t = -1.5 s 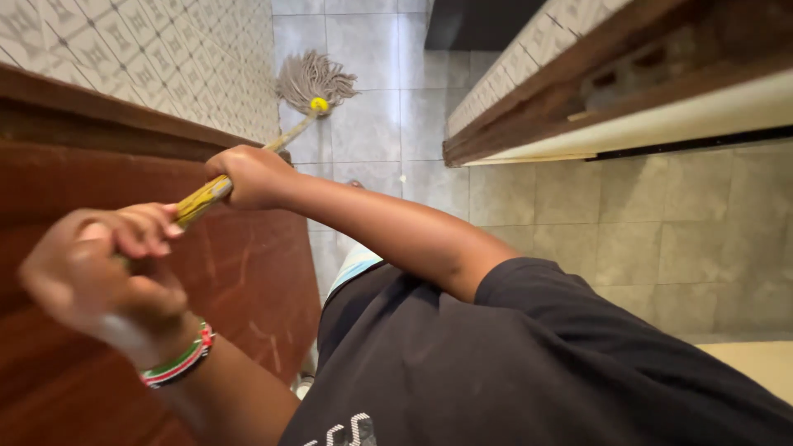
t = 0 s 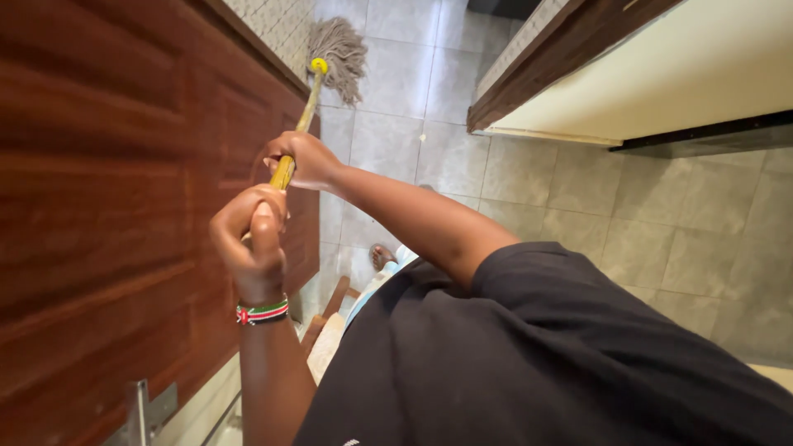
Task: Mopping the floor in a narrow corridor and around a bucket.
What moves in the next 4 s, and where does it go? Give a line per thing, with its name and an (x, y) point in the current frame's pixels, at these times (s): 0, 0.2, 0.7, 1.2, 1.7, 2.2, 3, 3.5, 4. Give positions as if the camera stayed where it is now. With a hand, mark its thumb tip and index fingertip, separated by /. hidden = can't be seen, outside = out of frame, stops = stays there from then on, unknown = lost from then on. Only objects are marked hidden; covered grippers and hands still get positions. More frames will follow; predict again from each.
string mop with yellow wooden handle: (304, 121) (290, 163) (287, 252) (336, 230) (381, 223) (340, 282) (325, 262) (386, 261) (510, 264)
left hand: (267, 211)/(272, 229) (213, 273)/(229, 291) (99, 385)/(135, 398) (125, 345)/(163, 346) (221, 288)/(236, 303) (117, 380)/(142, 392) (130, 397)/(154, 390) (133, 360)/(161, 351) (369, 288)/(370, 308)
right hand: (267, 165)/(269, 164) (251, 209)/(256, 203) (234, 285)/(238, 274) (272, 270)/(280, 261) (320, 231)/(325, 222) (264, 280)/(267, 267) (243, 306)/(248, 295) (316, 318)/(322, 308) (439, 246)/(444, 243)

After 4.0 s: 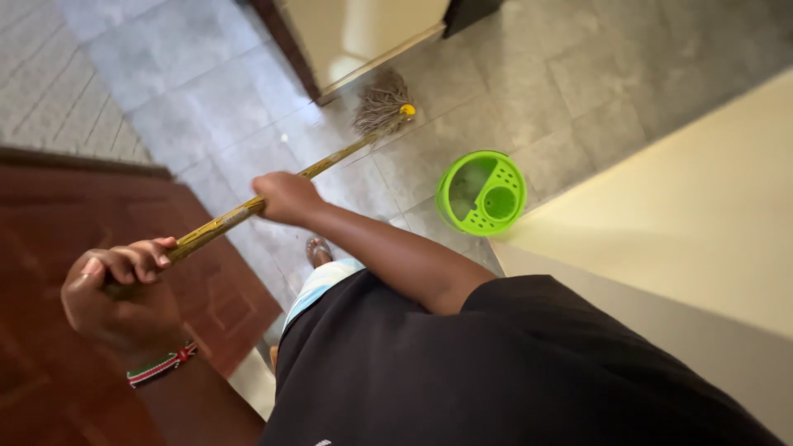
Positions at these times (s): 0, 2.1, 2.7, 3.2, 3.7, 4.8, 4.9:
string mop with yellow wooden handle: (310, 172) (305, 261) (353, 318) (441, 235) (536, 212) (569, 240) (573, 241)
left hand: (96, 273)/(131, 291) outside outside/(209, 420) (465, 264)/(452, 250) (639, 194)/(646, 196) (510, 171)/(525, 159) (505, 170)/(521, 159)
right hand: (261, 204)/(267, 199) (223, 132)/(256, 134) (351, 247)/(395, 224) (448, 216)/(462, 195) (558, 200)/(541, 181) (673, 261)/(678, 276) (670, 266)/(677, 280)

